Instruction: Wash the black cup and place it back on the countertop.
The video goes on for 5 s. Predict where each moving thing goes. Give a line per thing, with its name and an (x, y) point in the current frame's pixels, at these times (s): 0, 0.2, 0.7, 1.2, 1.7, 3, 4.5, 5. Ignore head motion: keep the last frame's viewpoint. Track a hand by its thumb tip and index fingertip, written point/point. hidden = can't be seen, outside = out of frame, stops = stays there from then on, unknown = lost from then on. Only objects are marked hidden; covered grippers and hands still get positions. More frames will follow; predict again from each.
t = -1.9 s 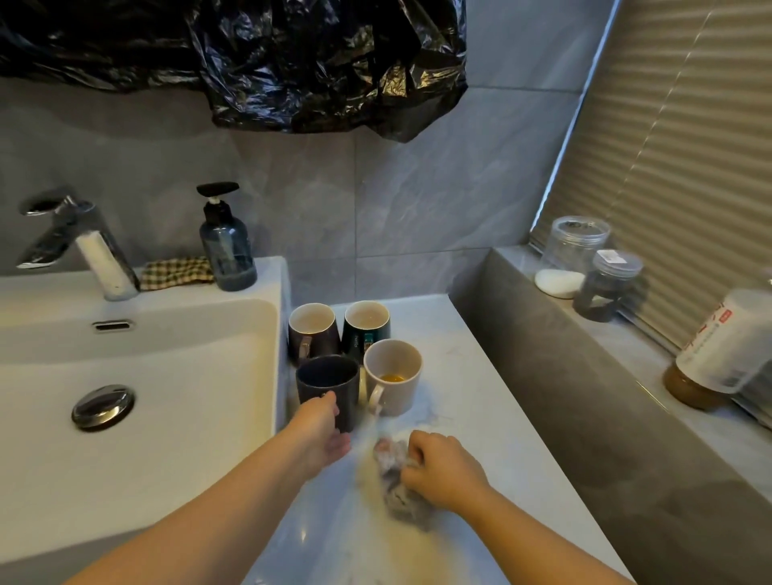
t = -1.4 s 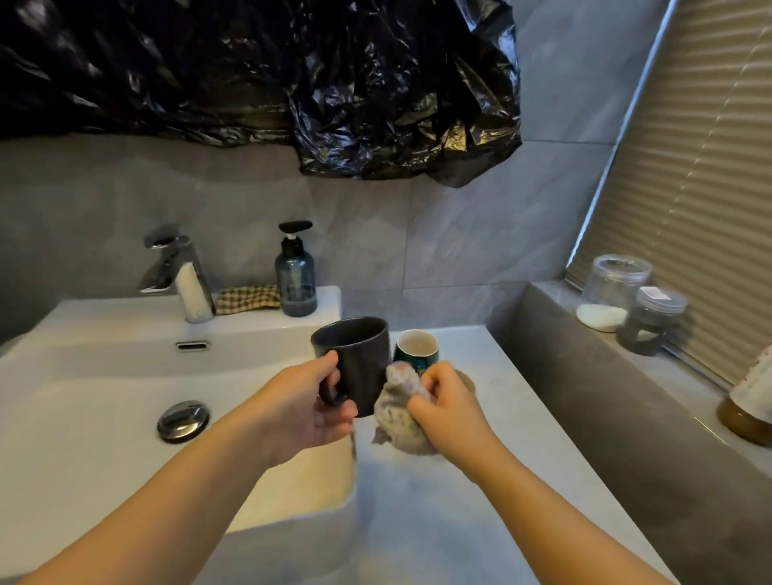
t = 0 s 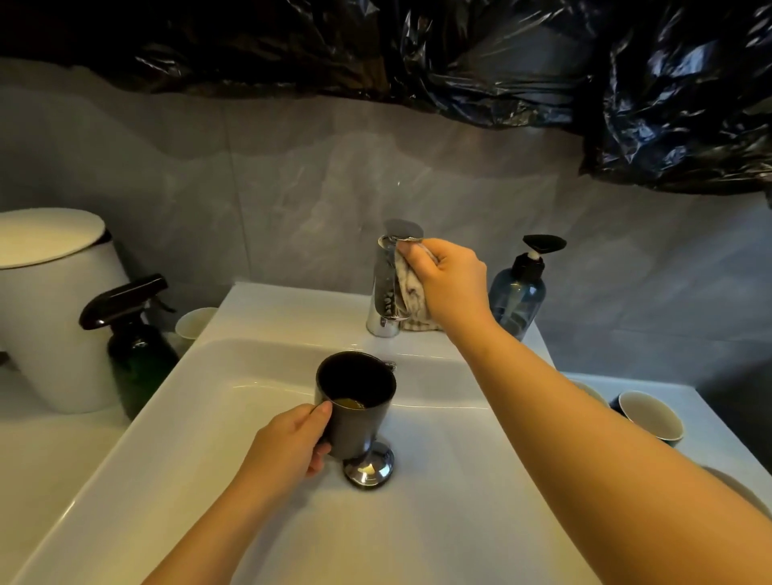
black mug: (355, 400) (365, 406) (382, 407) (376, 400) (381, 408) (380, 418) (377, 434) (365, 433)
gray cleaning cloth: (411, 287) (412, 288) (430, 319) (406, 297) (431, 358) (460, 454) (399, 385) (374, 387)
left hand: (323, 400)/(325, 437) (331, 405)/(334, 440) (347, 408)/(345, 443) (341, 403)/(343, 439) (345, 415)/(341, 450) (355, 384)/(356, 421) (357, 387)/(364, 383) (348, 383)/(353, 375)
right hand: (403, 237)/(411, 275) (402, 234)/(415, 278) (424, 267)/(439, 233) (398, 237)/(408, 215) (445, 302)/(466, 287) (465, 415)/(475, 438) (401, 388)/(393, 360) (371, 403)/(358, 383)

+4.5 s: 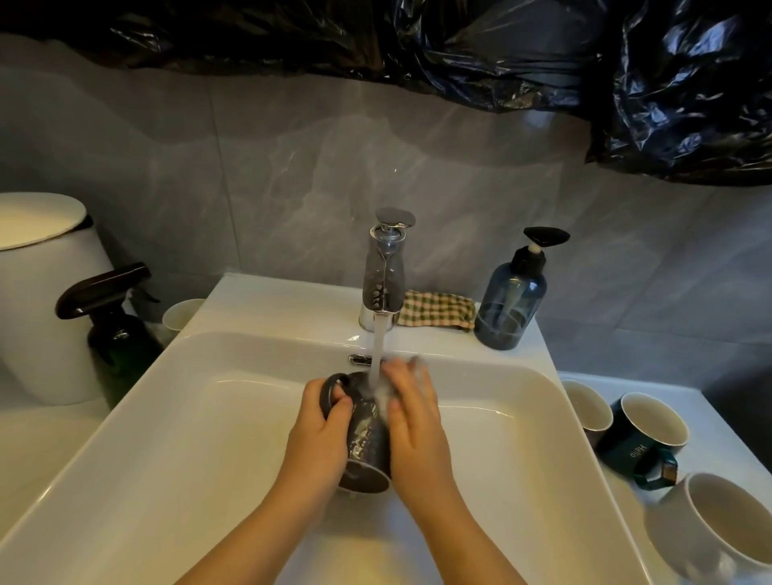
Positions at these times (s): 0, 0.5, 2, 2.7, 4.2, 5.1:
black mug: (364, 434) (352, 433) (355, 421) (351, 428) (374, 413) (371, 407)
gray cleaning cloth: (388, 384) (361, 384) (373, 392) (397, 379) (423, 386) (418, 387)
left hand: (345, 384)/(352, 381) (336, 379)/(340, 372) (340, 386)/(343, 369) (344, 384)/(352, 371) (362, 377)/(365, 365) (357, 377)/(382, 396)
right hand: (390, 387)/(382, 357) (357, 401)/(345, 380) (400, 381)/(387, 352) (375, 403)/(351, 364) (408, 363)/(369, 366) (410, 366)/(388, 356)

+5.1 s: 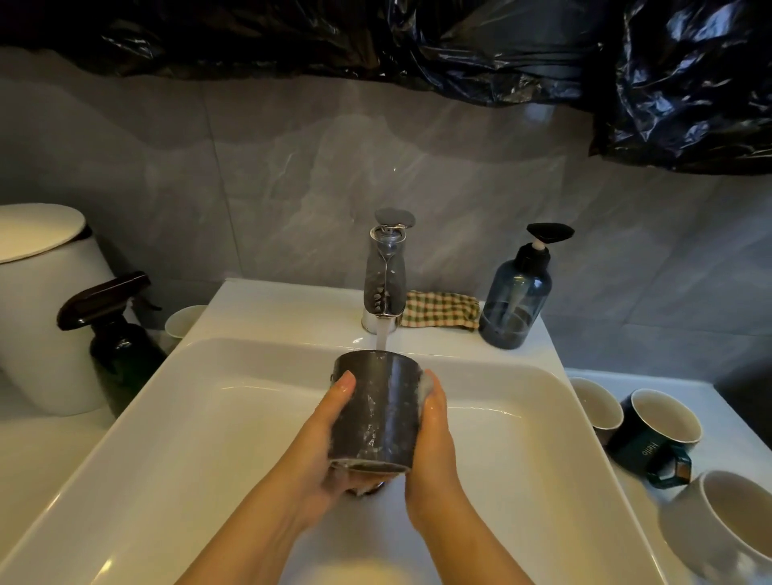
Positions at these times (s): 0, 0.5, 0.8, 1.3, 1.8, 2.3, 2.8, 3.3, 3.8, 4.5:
black mug: (375, 411) (369, 416) (351, 418) (363, 422) (368, 434) (366, 420) (331, 408) (364, 404) (359, 423) (379, 423)
gray cleaning cloth: (423, 390) (415, 384) (385, 390) (458, 391) (412, 476) (419, 414) (362, 390) (422, 393) (397, 408) (428, 415)
left hand: (361, 382)/(386, 400) (382, 387)/(369, 388) (350, 391)/(378, 398) (349, 382)/(375, 397) (377, 420)/(374, 387) (377, 402)/(366, 378) (333, 376)/(315, 375) (343, 378)/(328, 372) (365, 409)/(371, 405) (382, 416)/(364, 365)
right hand: (414, 369)/(391, 359) (390, 371)/(386, 349) (387, 378)/(384, 337) (474, 357)/(464, 349) (419, 382)/(383, 396) (432, 373)/(412, 394) (373, 380)/(362, 350) (386, 389)/(407, 360) (401, 372)/(397, 350) (410, 389)/(391, 408)

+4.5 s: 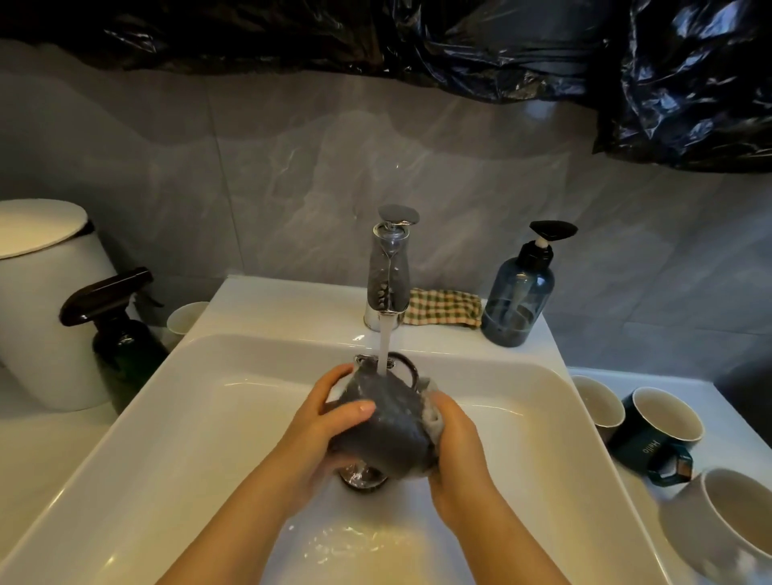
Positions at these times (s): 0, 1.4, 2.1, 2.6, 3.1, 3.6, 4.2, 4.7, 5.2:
black mug: (382, 420) (375, 419) (350, 425) (354, 421) (360, 419) (357, 420) (367, 417) (380, 408) (382, 418)
gray cleaning cloth: (431, 413) (415, 393) (408, 423) (410, 423) (412, 423) (409, 419) hidden hidden hidden
left hand: (386, 412)/(367, 362) (386, 398)/(341, 368) (339, 378)/(361, 403) (338, 374)/(357, 389) (345, 374)/(347, 378) (337, 373)/(344, 375) (328, 364)/(357, 364) (341, 362)/(367, 359) (352, 364)/(365, 356)
right hand: (413, 386)/(394, 405) (430, 361)/(417, 376) (326, 474)/(316, 428) (335, 478)/(319, 430) (335, 477)/(323, 413) (343, 484)/(325, 433) (331, 463)/(319, 427) (352, 417)/(344, 411) (354, 412)/(345, 395)

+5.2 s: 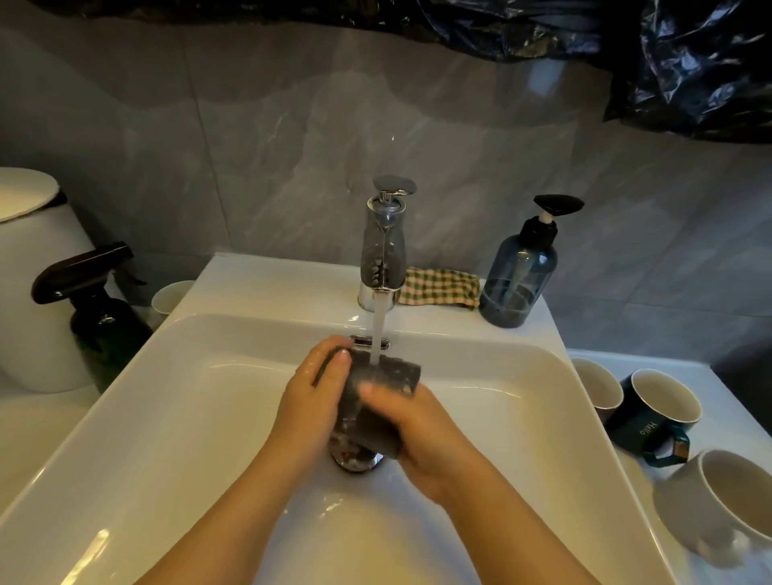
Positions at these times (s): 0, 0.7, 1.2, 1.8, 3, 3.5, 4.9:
black mug: (376, 400) (367, 395) (378, 386) (377, 404) (336, 370) (358, 388) (392, 402)
gray cleaning cloth: hidden hidden (412, 377) hidden (354, 371) (381, 373) hidden
left hand: (345, 345)/(359, 337) (342, 344)/(369, 349) (344, 337)/(371, 335) (354, 349)/(360, 341) (304, 344)/(344, 348) (339, 352)/(359, 357) (405, 419)/(385, 339)
right hand: (347, 395)/(337, 377) (344, 436)/(331, 392) (352, 416)/(349, 402) (358, 383)/(348, 369) (342, 384)/(331, 361) (370, 363)/(368, 371) (432, 351)/(403, 366)

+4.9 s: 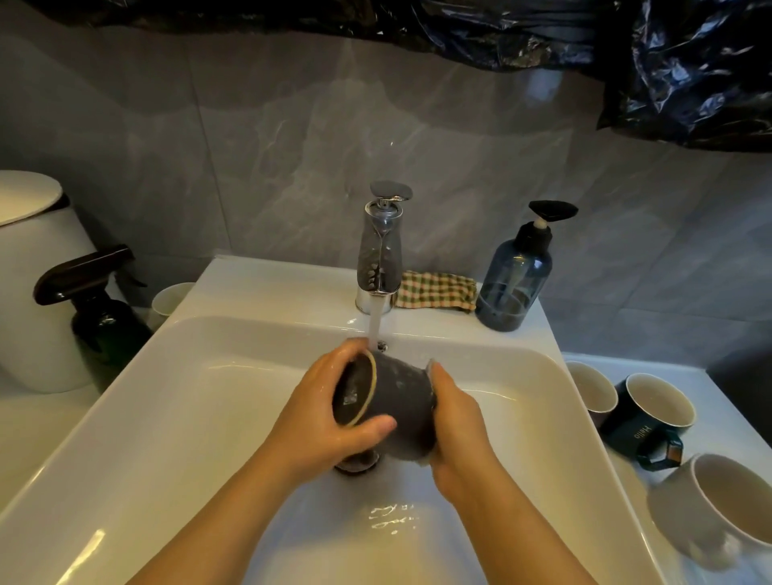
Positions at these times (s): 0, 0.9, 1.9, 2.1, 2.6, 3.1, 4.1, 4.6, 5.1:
black mug: (386, 404) (368, 418) (336, 374) (372, 379) (390, 390) (370, 351) (384, 398) (371, 386) (385, 393)
gray cleaning cloth: hidden (395, 378) (358, 385) (408, 371) (443, 378) (387, 411) hidden hidden hidden
left hand: (399, 420)/(380, 342) (371, 362)/(370, 368) (329, 352)/(339, 368) (330, 345)/(319, 378) (340, 346)/(323, 386) (329, 333)/(332, 366) (373, 379)/(356, 410) (358, 368)/(344, 391) (370, 373)/(355, 396)
right hand: (427, 354)/(399, 368) (378, 370)/(387, 400) (330, 406)/(330, 370) (409, 340)/(399, 326) (439, 339)/(412, 345) (404, 375)/(373, 370) (368, 397)/(355, 394) (374, 408)/(356, 414) (392, 409)/(371, 413)

